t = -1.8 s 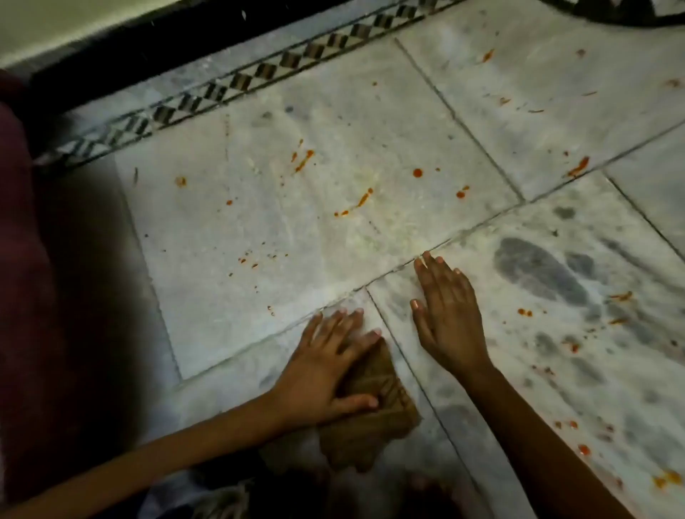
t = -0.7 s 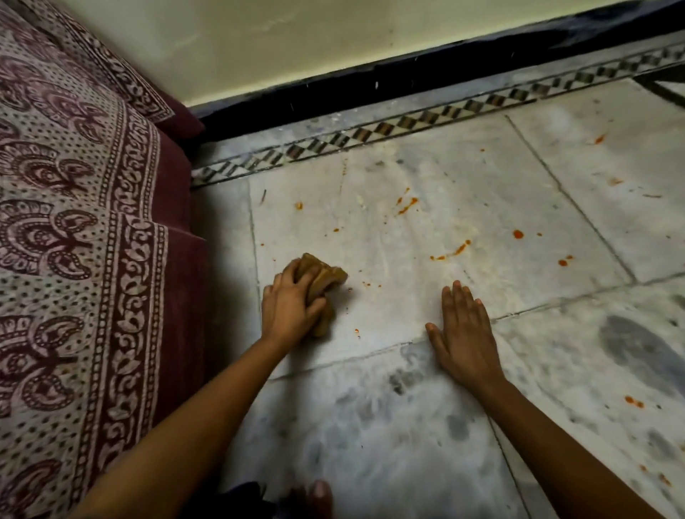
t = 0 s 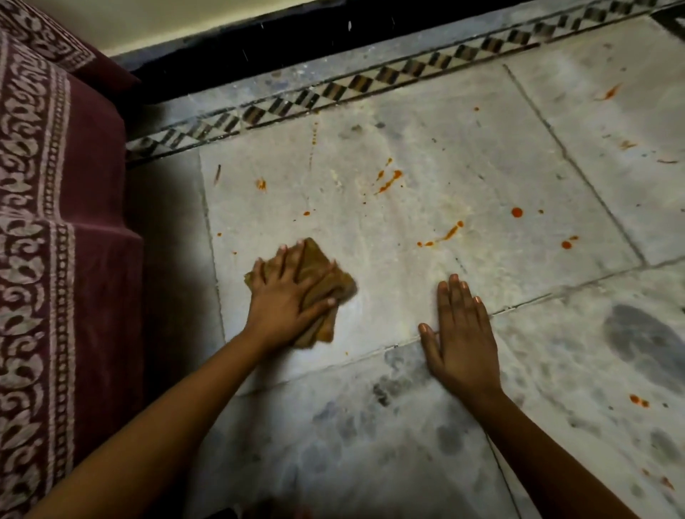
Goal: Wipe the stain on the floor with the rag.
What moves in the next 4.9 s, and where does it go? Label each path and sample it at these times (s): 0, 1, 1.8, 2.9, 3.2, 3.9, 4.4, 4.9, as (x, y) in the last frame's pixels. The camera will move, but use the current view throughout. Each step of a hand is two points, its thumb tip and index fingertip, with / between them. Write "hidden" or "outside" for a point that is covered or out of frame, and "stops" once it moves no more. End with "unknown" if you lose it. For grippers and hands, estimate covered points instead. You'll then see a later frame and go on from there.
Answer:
brown cleaning rag: (303, 291) (290, 322) (238, 240) (265, 189) (260, 215) (307, 204) (298, 168) (292, 144)
left hand: (331, 295)/(330, 256) (318, 328)/(323, 290) (266, 234)/(253, 201) (289, 188)/(270, 162) (283, 216)/(263, 182) (339, 211)/(331, 178) (326, 172)/(316, 144) (316, 144)/(306, 120)
right hand: (424, 321)/(444, 282) (425, 322)/(444, 285) (365, 298)/(382, 264) (361, 298)/(372, 261) (361, 302)/(371, 260) (448, 276)/(472, 243) (451, 275)/(479, 246) (451, 274)/(479, 245)

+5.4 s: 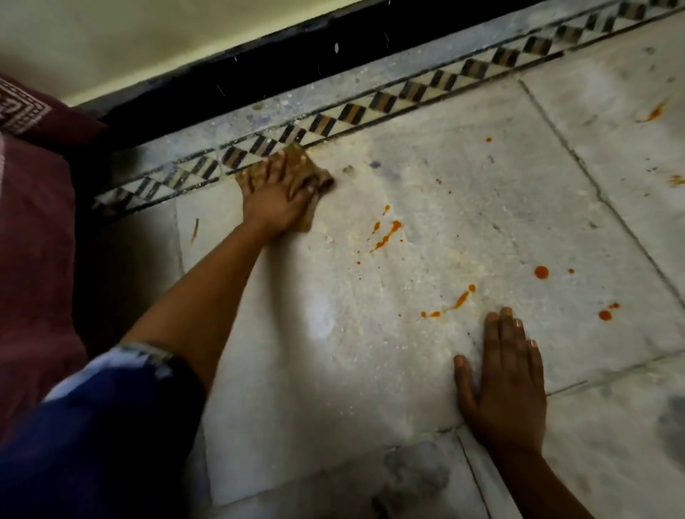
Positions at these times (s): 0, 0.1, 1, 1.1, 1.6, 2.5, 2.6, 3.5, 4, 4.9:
brown cleaning rag: (286, 185) (302, 167) (341, 277) (318, 232) (333, 245) (464, 301) (429, 309) (433, 253) (445, 180) (471, 203)
left hand: (312, 187)/(297, 158) (329, 162)/(315, 138) (347, 305)/(365, 267) (340, 245)/(341, 207) (357, 262)/(354, 217) (501, 340)/(502, 291) (455, 345)/(465, 296) (467, 281)/(460, 240) (481, 195)/(478, 159) (494, 227)/(499, 186)
right hand: (462, 355)/(493, 314) (462, 354)/(493, 313) (463, 353)/(495, 312) (462, 354)/(495, 313) (464, 352)/(497, 314) (519, 367)/(556, 331) (520, 366)/(558, 331) (521, 369)/(556, 335) (522, 365)/(555, 331) (519, 340)/(553, 307)

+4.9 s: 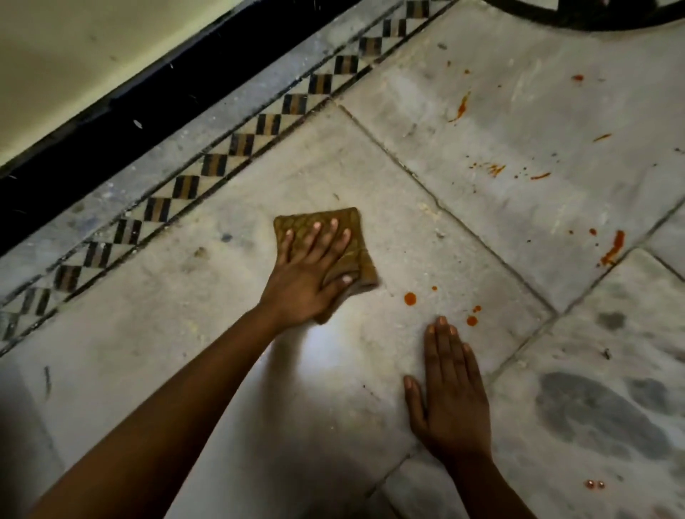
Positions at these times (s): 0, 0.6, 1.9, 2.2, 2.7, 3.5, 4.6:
brown cleaning rag: (324, 257) (346, 250) (426, 322) (456, 331) (466, 317) (357, 298) (422, 334)
left hand: (350, 277)/(347, 229) (374, 276)/(371, 229) (456, 347)/(461, 291) (462, 368)/(490, 328) (473, 359)/(493, 318) (369, 327)/(379, 279) (439, 323)/(451, 286)
right hand: (409, 374)/(431, 327) (408, 372)/(430, 324) (500, 352)/(539, 322) (520, 353)/(555, 324) (515, 352)/(550, 321) (502, 347)/(543, 321) (548, 377)/(592, 324)

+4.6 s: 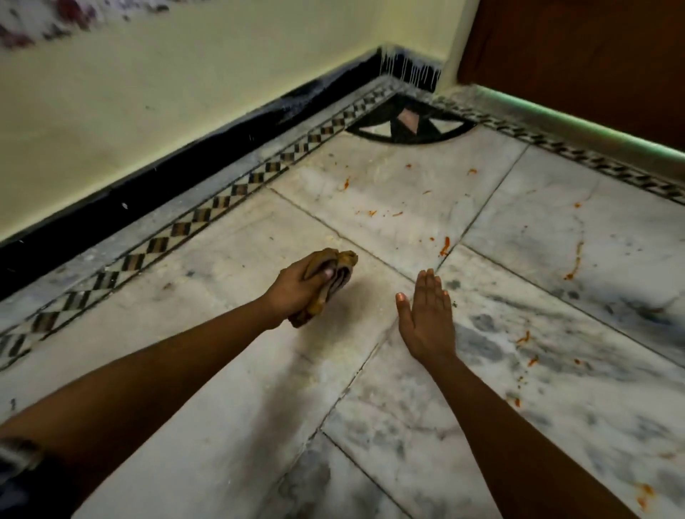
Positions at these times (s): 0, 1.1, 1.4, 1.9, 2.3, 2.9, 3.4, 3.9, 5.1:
brown cleaning rag: (324, 282) (349, 199) (352, 209) (362, 184) (332, 178) (320, 163) (348, 171) (364, 180) (408, 190)
left hand: (331, 270)/(336, 252) (345, 174)/(338, 165) (372, 200)/(355, 190) (390, 194)/(372, 178) (355, 186)/(339, 173) (339, 165)/(322, 155) (363, 178)/(355, 165) (377, 188)/(373, 177) (419, 202)/(424, 191)
right hand: (401, 296)/(423, 270) (440, 251)/(460, 235) (440, 243)/(462, 233) (430, 247)/(459, 236) stops

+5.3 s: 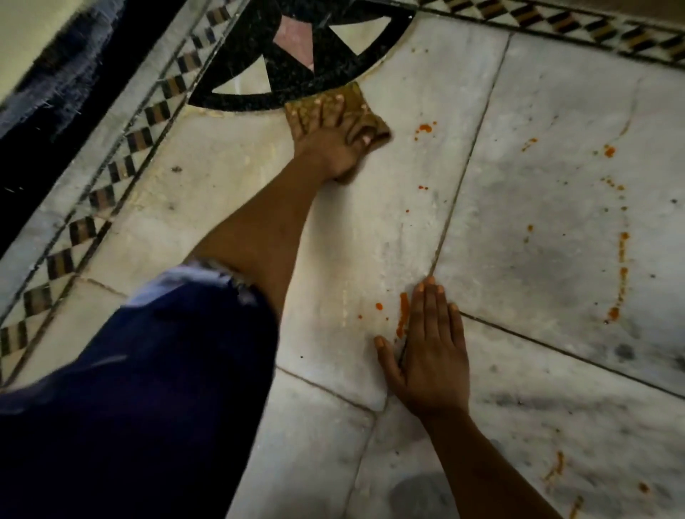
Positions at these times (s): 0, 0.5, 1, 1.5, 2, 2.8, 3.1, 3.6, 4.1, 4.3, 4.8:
brown cleaning rag: (336, 126) (266, 167) (236, 284) (309, 317) (394, 323) (384, 222) (381, 367) (385, 330) (381, 105) (410, 109) (418, 74)
left hand: (367, 136)/(356, 111) (293, 175)/(278, 145) (263, 308)/(257, 262) (344, 347)/(334, 308) (433, 358)/(438, 306) (415, 245)/(404, 203) (394, 416)/(422, 367) (412, 369)/(423, 317) (409, 108)/(400, 74) (441, 121)/(434, 92) (449, 82)/(438, 51)
right hand: (382, 329)/(423, 285) (381, 330)/(423, 287) (382, 329)/(424, 284) (397, 327)/(424, 288) (460, 283)/(475, 244) (459, 281)/(475, 242) (461, 281)/(477, 242) (458, 281)/(473, 245) (465, 219)/(493, 185) (464, 220)/(492, 188) (464, 221)/(493, 191)

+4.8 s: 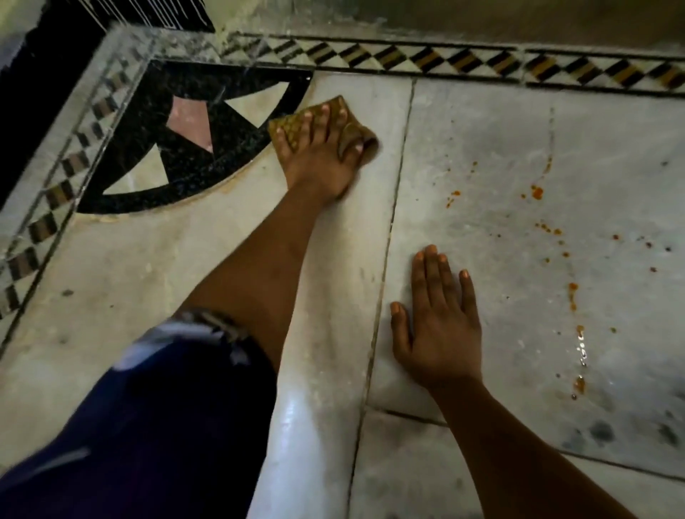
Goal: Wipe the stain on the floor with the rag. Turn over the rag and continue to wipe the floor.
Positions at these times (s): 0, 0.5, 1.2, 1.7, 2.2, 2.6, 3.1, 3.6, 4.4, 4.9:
brown cleaning rag: (324, 139) (304, 98) (378, 127) (367, 198) (338, 189) (261, 219) (265, 251) (295, 350) hidden hidden
left hand: (357, 144)/(341, 112) (336, 91)/(314, 72) (413, 136)/(403, 103) (399, 222)/(395, 179) (376, 202)/(362, 167) (300, 222)/(281, 187) (301, 264)/(286, 218) (336, 360)/(324, 312) unknown
right hand: (398, 301)/(424, 257) (398, 303)/(420, 259) (397, 304)/(418, 260) (397, 302)/(422, 259) (402, 298)/(426, 256) (397, 302)/(424, 256) (394, 306)/(422, 252) (398, 324)/(426, 268) unknown

